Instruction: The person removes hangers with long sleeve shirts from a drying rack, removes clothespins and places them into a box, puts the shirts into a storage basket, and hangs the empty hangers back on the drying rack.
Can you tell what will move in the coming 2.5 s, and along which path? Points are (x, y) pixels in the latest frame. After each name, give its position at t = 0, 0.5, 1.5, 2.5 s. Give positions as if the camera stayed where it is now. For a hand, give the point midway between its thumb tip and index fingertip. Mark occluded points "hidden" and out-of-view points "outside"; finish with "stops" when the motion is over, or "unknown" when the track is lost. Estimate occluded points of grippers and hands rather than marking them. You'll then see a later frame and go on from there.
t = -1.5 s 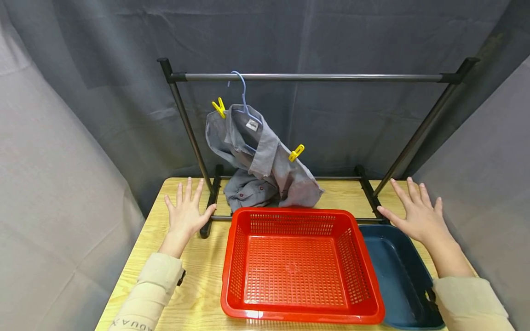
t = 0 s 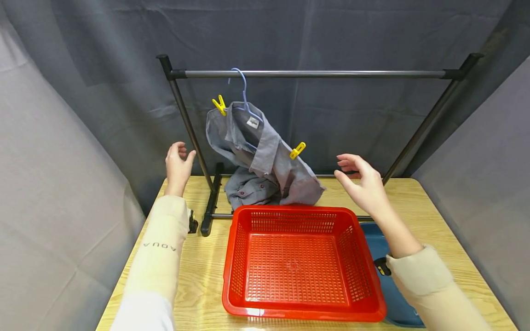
left hand: (200, 148) (202, 141) stops
right hand: (342, 165) (322, 164) (308, 163) (304, 162)

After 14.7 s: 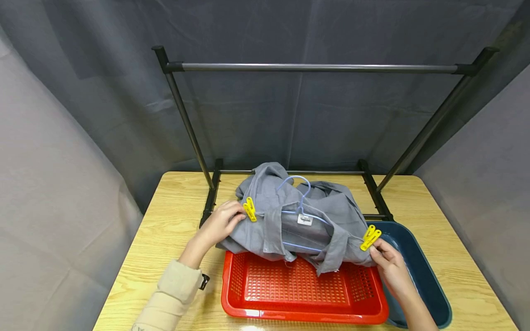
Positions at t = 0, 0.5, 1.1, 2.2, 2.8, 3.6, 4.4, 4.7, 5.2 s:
yellow clothespin: (370, 238) (370, 238) (370, 238) (369, 239) (369, 242) (378, 236) (393, 226) (398, 225) (399, 231)
right hand: (373, 245) (373, 246) (387, 227) (375, 228) (378, 232) (389, 227) (404, 220) stops

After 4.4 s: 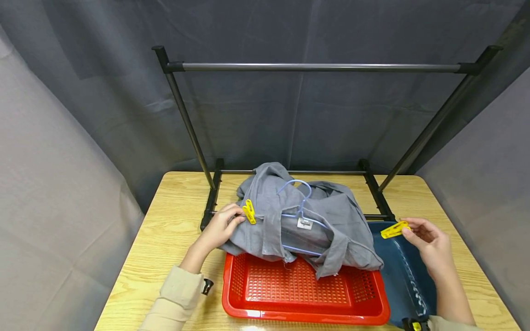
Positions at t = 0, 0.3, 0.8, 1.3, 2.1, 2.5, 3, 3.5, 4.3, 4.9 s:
yellow clothespin: (394, 230) (399, 229) (400, 234) (393, 241) (385, 249) (382, 246) (380, 246) (380, 247) (386, 253) (386, 253)
right hand: (405, 223) (406, 222) (405, 225) (392, 239) (386, 249) (385, 248) (382, 246) (381, 245) (383, 222) (346, 206)

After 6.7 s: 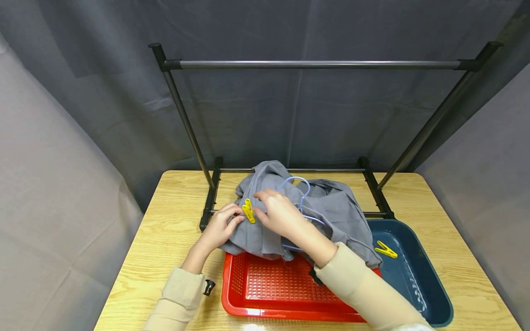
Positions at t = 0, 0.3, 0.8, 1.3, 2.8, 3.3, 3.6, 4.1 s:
gray long sleeve shirt: (306, 216) (306, 216) (306, 216) (306, 216) (313, 218) (288, 229) (294, 224) (296, 221)
yellow clothespin: (248, 211) (249, 212) (249, 212) (250, 211) (257, 210) (281, 205) (302, 199) (349, 188)
right hand: (262, 202) (258, 202) (255, 203) (256, 202) (265, 205) (289, 204) (311, 199) (358, 190)

